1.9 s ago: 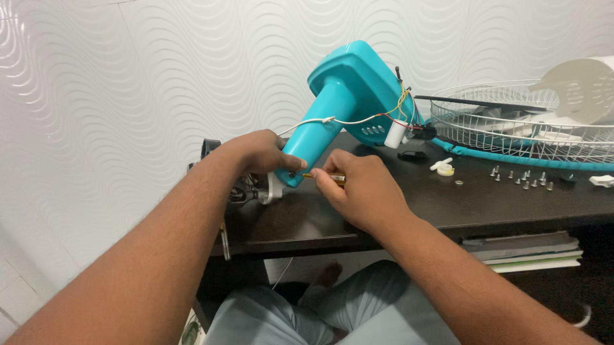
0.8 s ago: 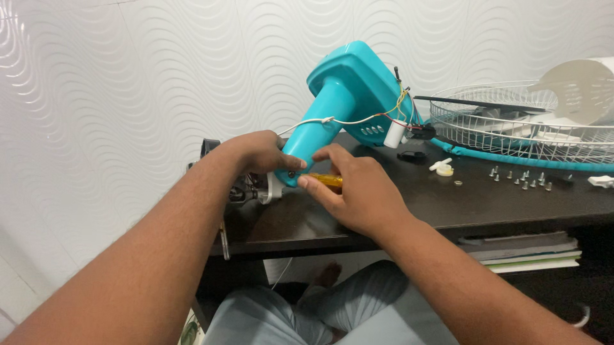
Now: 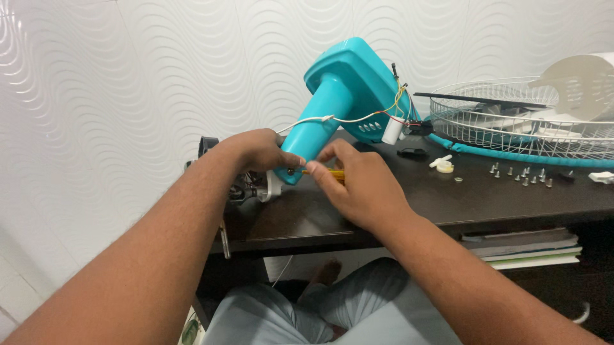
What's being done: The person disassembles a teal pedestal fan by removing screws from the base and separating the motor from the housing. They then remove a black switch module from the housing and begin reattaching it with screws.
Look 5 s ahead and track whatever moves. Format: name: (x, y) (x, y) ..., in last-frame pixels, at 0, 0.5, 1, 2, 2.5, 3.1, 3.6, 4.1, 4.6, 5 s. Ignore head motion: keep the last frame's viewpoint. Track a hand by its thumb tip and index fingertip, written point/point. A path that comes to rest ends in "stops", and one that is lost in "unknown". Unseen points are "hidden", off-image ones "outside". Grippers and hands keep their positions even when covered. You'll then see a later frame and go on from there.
right hand: (315, 169)/(326, 165) (313, 174)/(326, 176) (316, 182)/(312, 172) (310, 179)/(324, 177) (315, 177)/(322, 173) (316, 183)/(313, 176) (310, 182)/(316, 166) (317, 171)/(326, 170) (314, 179)/(313, 170) (313, 178)/(312, 168)

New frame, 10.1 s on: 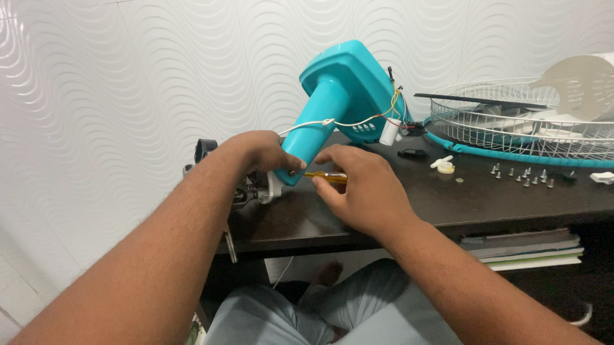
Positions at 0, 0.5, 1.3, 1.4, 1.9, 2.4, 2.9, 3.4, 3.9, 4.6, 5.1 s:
yellow-handled screwdriver: (327, 177) (332, 180) (311, 181) (310, 191) hidden hidden hidden hidden (316, 195) stops
left hand: (302, 171)/(280, 164) (303, 170)/(282, 165) (304, 169)/(281, 164) (303, 170)/(280, 165) (310, 149)/(278, 161) (312, 155)/(282, 163) (310, 156)/(283, 160) (308, 155)/(282, 160) (307, 168)/(284, 164) (301, 175)/(282, 166) (310, 156)/(286, 164)
right hand: (316, 180)/(320, 164) (314, 180)/(330, 177) (321, 187)/(335, 175) (316, 185)/(329, 169) (292, 176)/(305, 180) (294, 172)/(308, 180) (295, 170)/(310, 184) (301, 163)/(313, 174) (311, 159)/(324, 167) (318, 156)/(327, 159) (319, 160)/(325, 162)

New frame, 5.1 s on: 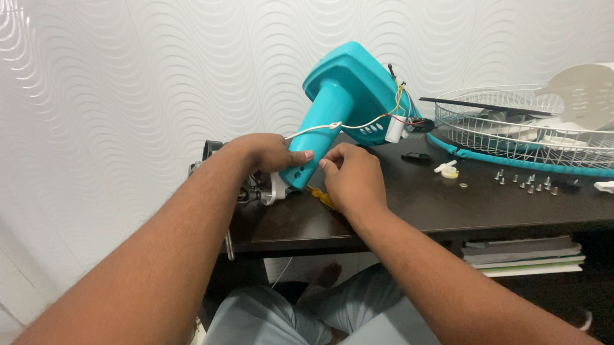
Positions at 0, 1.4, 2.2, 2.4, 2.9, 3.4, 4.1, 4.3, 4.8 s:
right hand: (323, 162)/(329, 164) (322, 178)/(326, 173) (329, 180)/(319, 170) (331, 167)/(329, 162) (335, 177)/(328, 176) (336, 181)/(325, 178) (322, 174)/(325, 165) (321, 178)/(321, 170) (323, 181)/(330, 174)

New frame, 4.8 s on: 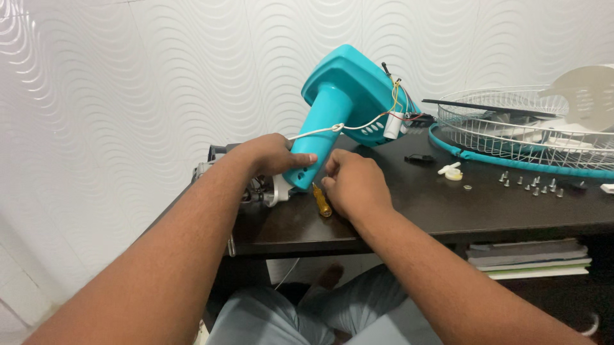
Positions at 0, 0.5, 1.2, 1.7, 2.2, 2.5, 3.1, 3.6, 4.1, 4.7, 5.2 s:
long metal bolt: hidden hidden hidden (325, 195) (411, 216) (498, 199) hidden hidden (492, 186) stops
small silver screw: hidden hidden hidden hidden hidden hidden (482, 179) (482, 179) (482, 179) (466, 175) (469, 178)
right hand: (325, 183)/(331, 177) (329, 183)/(323, 178) (325, 190)/(330, 189) (332, 199)/(337, 199) (419, 221)/(425, 218) (501, 213)/(519, 219) (500, 201)/(510, 200) (497, 200)/(499, 195) (499, 159)/(491, 153) (467, 178)/(464, 177) (469, 177)/(463, 176)

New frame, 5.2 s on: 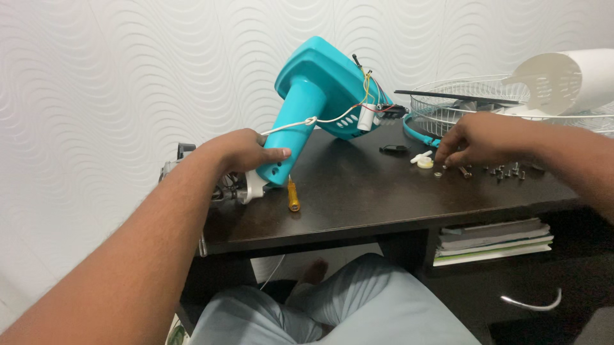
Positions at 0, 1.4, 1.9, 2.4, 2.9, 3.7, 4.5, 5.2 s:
teal fan base with neck: (313, 99) (314, 101) (313, 101) (313, 101) (308, 93) (295, 103) (278, 104) (274, 106)
metal fan motor with white bracket: (220, 186) (220, 186) (220, 186) (220, 186) (220, 186) (220, 186) (192, 197) (196, 197)
small silver screw: (444, 166) (471, 164) (470, 165) (469, 167) hidden hidden hidden hidden
left hand: (291, 156)/(264, 159) (291, 158)/(265, 162) (290, 158)/(264, 162) (290, 158)/(264, 162) (290, 152)/(263, 157) (211, 119)/(198, 136) (158, 147)/(187, 164) (182, 154)/(203, 169)
right hand: (445, 164)/(440, 164) (501, 140)/(508, 132) (479, 167)/(476, 159) (478, 148)/(479, 134) (293, 158)/(315, 142) (281, 186)/(275, 142) (281, 184)/(278, 141) (283, 177)/(280, 143)

